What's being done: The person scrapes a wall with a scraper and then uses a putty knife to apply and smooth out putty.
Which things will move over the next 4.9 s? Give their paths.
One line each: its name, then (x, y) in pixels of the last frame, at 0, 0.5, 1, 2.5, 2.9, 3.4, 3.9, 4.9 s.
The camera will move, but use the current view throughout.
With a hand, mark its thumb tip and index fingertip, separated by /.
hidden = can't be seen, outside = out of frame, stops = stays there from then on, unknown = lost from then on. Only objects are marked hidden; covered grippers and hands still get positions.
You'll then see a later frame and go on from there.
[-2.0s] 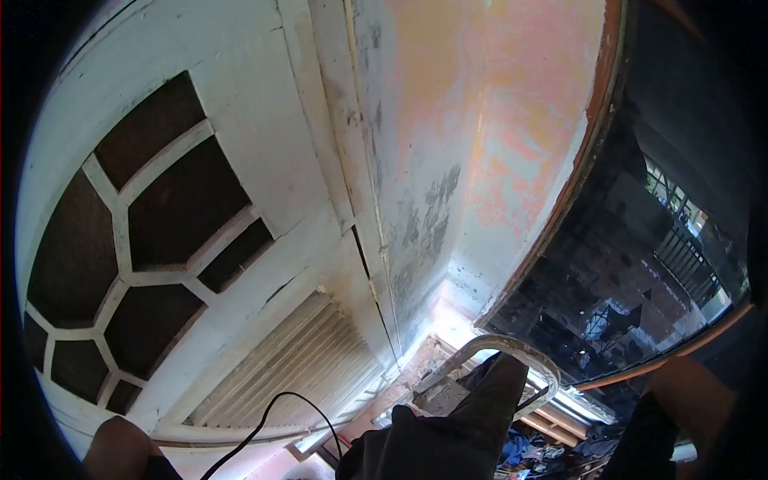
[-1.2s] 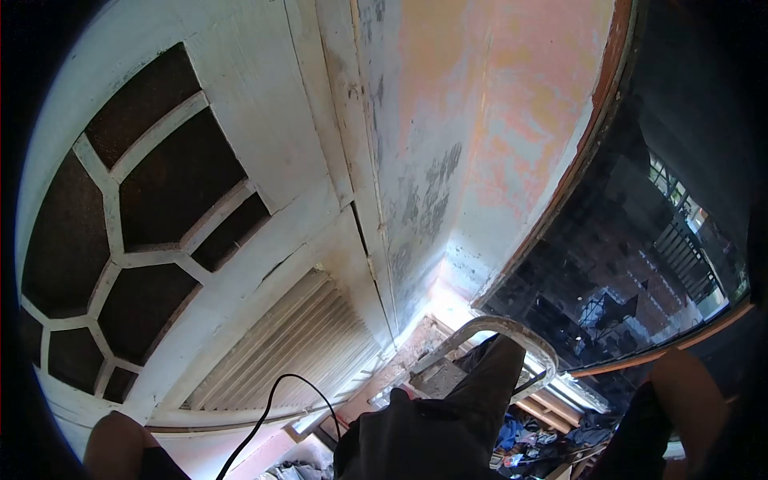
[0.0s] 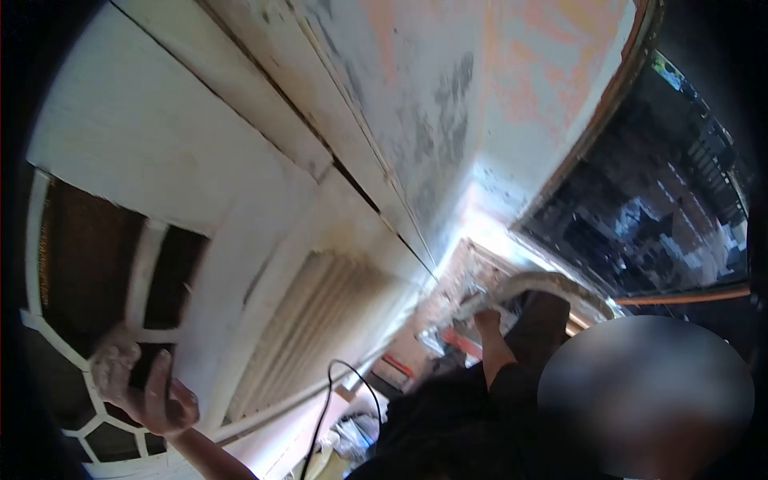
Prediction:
folded piece of worn sandpaper: hidden hidden (312, 112) hidden outside hidden outside hidden
left hand: (165, 382)/(154, 352) (172, 383)/(160, 356) (172, 387)/(162, 360) (170, 390)/(167, 370) (111, 385)/(72, 378) (125, 387)/(81, 375) (122, 403)/(88, 387) (110, 385)/(88, 374)
right hand: (478, 312)/(478, 312) (460, 349)/(459, 341) (311, 135)/(294, 29) unknown

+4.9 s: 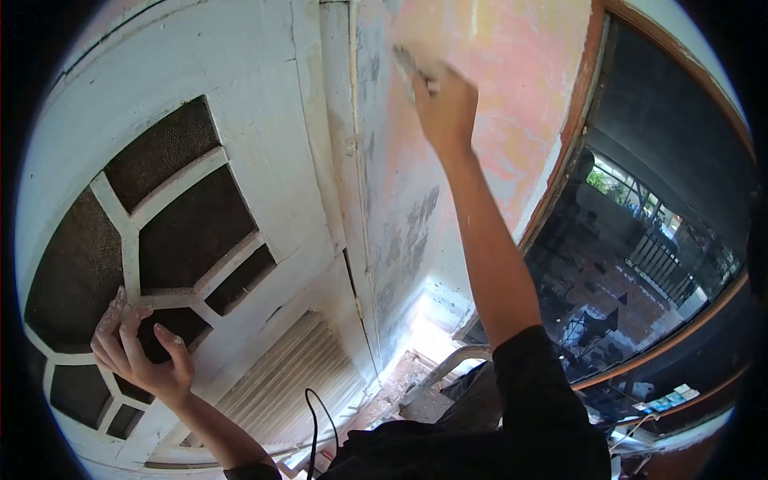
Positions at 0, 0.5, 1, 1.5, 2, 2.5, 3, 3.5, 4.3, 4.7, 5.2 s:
folded piece of worn sandpaper: (408, 64) (411, 185) (411, 219) (411, 233) (395, 225) (391, 218) (377, 211) (383, 204) (408, 134) (387, 208) (384, 130)
left hand: (153, 324)/(135, 304) (157, 322)/(139, 304) (158, 323)/(147, 309) (153, 321)/(143, 311) (159, 323)/(145, 311) (160, 325)/(145, 313) (165, 327)/(143, 308) (172, 324)/(143, 302) (170, 328)/(148, 317) (170, 322)/(150, 314) (164, 322)/(146, 317)
right hand: (418, 74)/(424, 73) (418, 194)/(417, 189) (419, 224)/(416, 219) (419, 237)/(417, 234) (403, 226)/(401, 223) (398, 220)/(398, 220) (389, 215)/(386, 212) (390, 210)/(388, 203) (414, 146)/(421, 137) (393, 215)/(394, 205) (394, 135)/(394, 126)

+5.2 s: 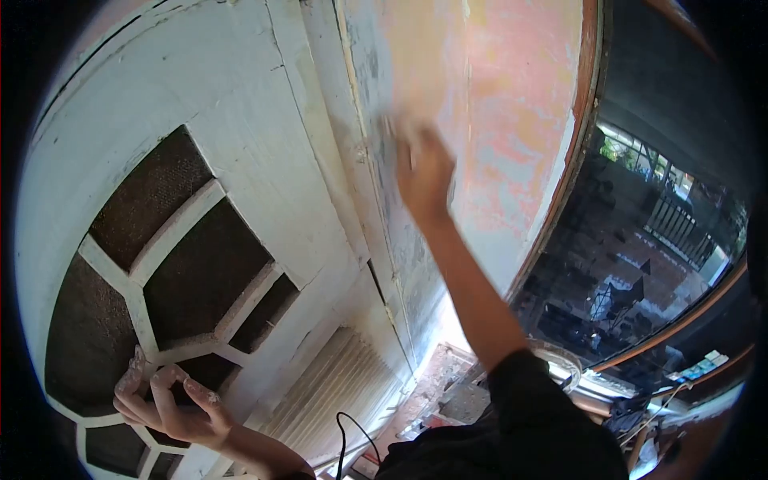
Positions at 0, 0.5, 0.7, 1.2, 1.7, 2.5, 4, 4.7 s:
folded piece of worn sandpaper: (394, 130) outside (406, 173) (404, 64) outside (395, 70) (423, 80) (441, 119)
left hand: (188, 378)/(169, 371) (182, 377)/(163, 367) (185, 375)/(166, 365) (180, 373)/(162, 364) (179, 376)/(164, 371) (181, 376)/(176, 389) (195, 396)/(175, 395) (190, 386)/(176, 392)
right hand: (405, 133)/(404, 123) outside (418, 180)/(419, 177) (408, 67)/(407, 63) outside (409, 76)/(400, 67) (429, 84)/(424, 76) (445, 119)/(447, 122)

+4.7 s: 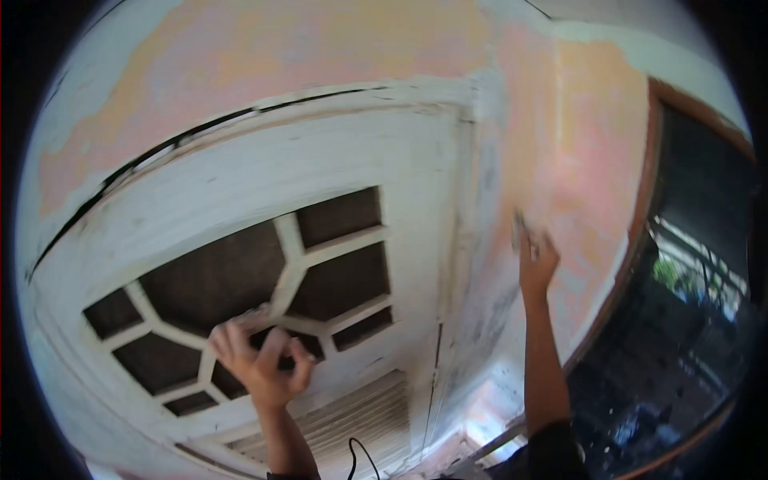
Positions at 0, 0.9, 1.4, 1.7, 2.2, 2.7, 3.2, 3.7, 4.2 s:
folded piece of worn sandpaper: (523, 230) (495, 242) (499, 229) (488, 312) (494, 307) (500, 295) (489, 331) (503, 319) (476, 344)
left hand: (293, 348)/(279, 346) (301, 338)/(282, 340) (296, 334)/(276, 341) (299, 330)/(279, 342) (300, 337)/(273, 319) (310, 335)/(278, 338) (298, 332)/(273, 329) (290, 330)/(266, 310) (309, 337)/(274, 313)
right hand: (526, 232)/(527, 234) (500, 244)/(501, 243) (504, 233)/(507, 227) (490, 317)/(491, 312) (498, 311)/(498, 307) (505, 302)/(504, 298) (492, 336)/(493, 335) (504, 324)/(506, 324) (476, 352)/(477, 347)

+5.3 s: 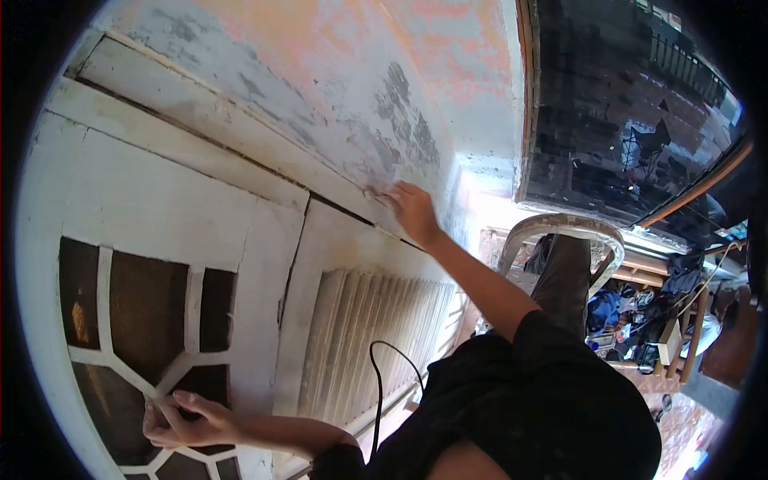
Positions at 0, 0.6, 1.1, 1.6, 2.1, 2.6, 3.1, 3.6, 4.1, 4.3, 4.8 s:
folded piece of worn sandpaper: (379, 194) (404, 194) (403, 195) (400, 193) (354, 118) (286, 72) (265, 55) (282, 49) (331, 75) (300, 110) (241, 53)
right hand: (388, 199)/(382, 192) (409, 195)/(409, 193) (415, 194)/(410, 191) (410, 197)/(404, 192) (361, 121)/(358, 114) (297, 74)/(286, 59) (287, 53)/(274, 44) (293, 56)/(288, 47) (341, 78)/(342, 72) (313, 108)/(303, 97) (258, 52)/(250, 44)

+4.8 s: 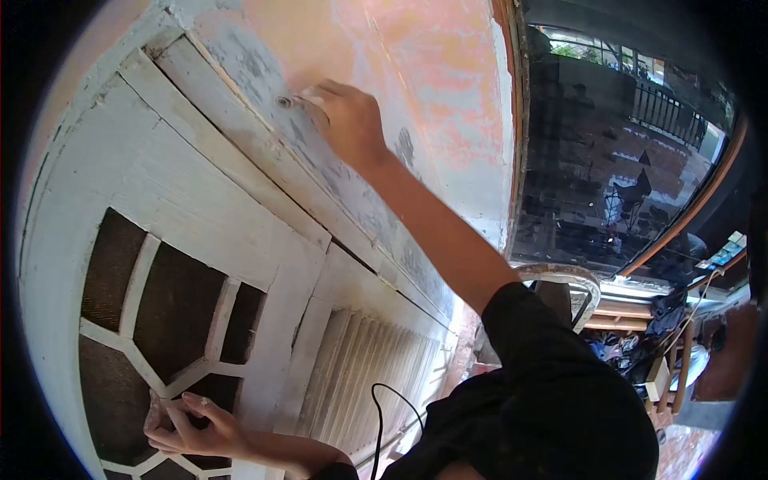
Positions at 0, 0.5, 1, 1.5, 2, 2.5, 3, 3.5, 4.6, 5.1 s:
folded piece of worn sandpaper: (299, 102) (326, 106) (342, 101) (369, 136) (383, 184) (389, 190) (345, 139) (435, 174) (464, 280) (460, 274)
left hand: (181, 390)/(185, 404) (183, 394)/(168, 393) (182, 397)/(171, 395) (183, 399)/(180, 399) (183, 393)/(187, 409) (188, 401)/(174, 399) (188, 395)/(186, 404) (187, 400)/(177, 396) (450, 297)/(443, 276) (452, 288)/(443, 271)
right hand: (313, 105)/(307, 96) (334, 115)/(339, 108) (355, 103)/(352, 100) (378, 139)/(376, 136) (398, 183)/(389, 180) (403, 185)/(393, 182) (360, 143)/(346, 134) (445, 172)/(441, 161) (477, 290)/(473, 288) (478, 274)/(469, 257)

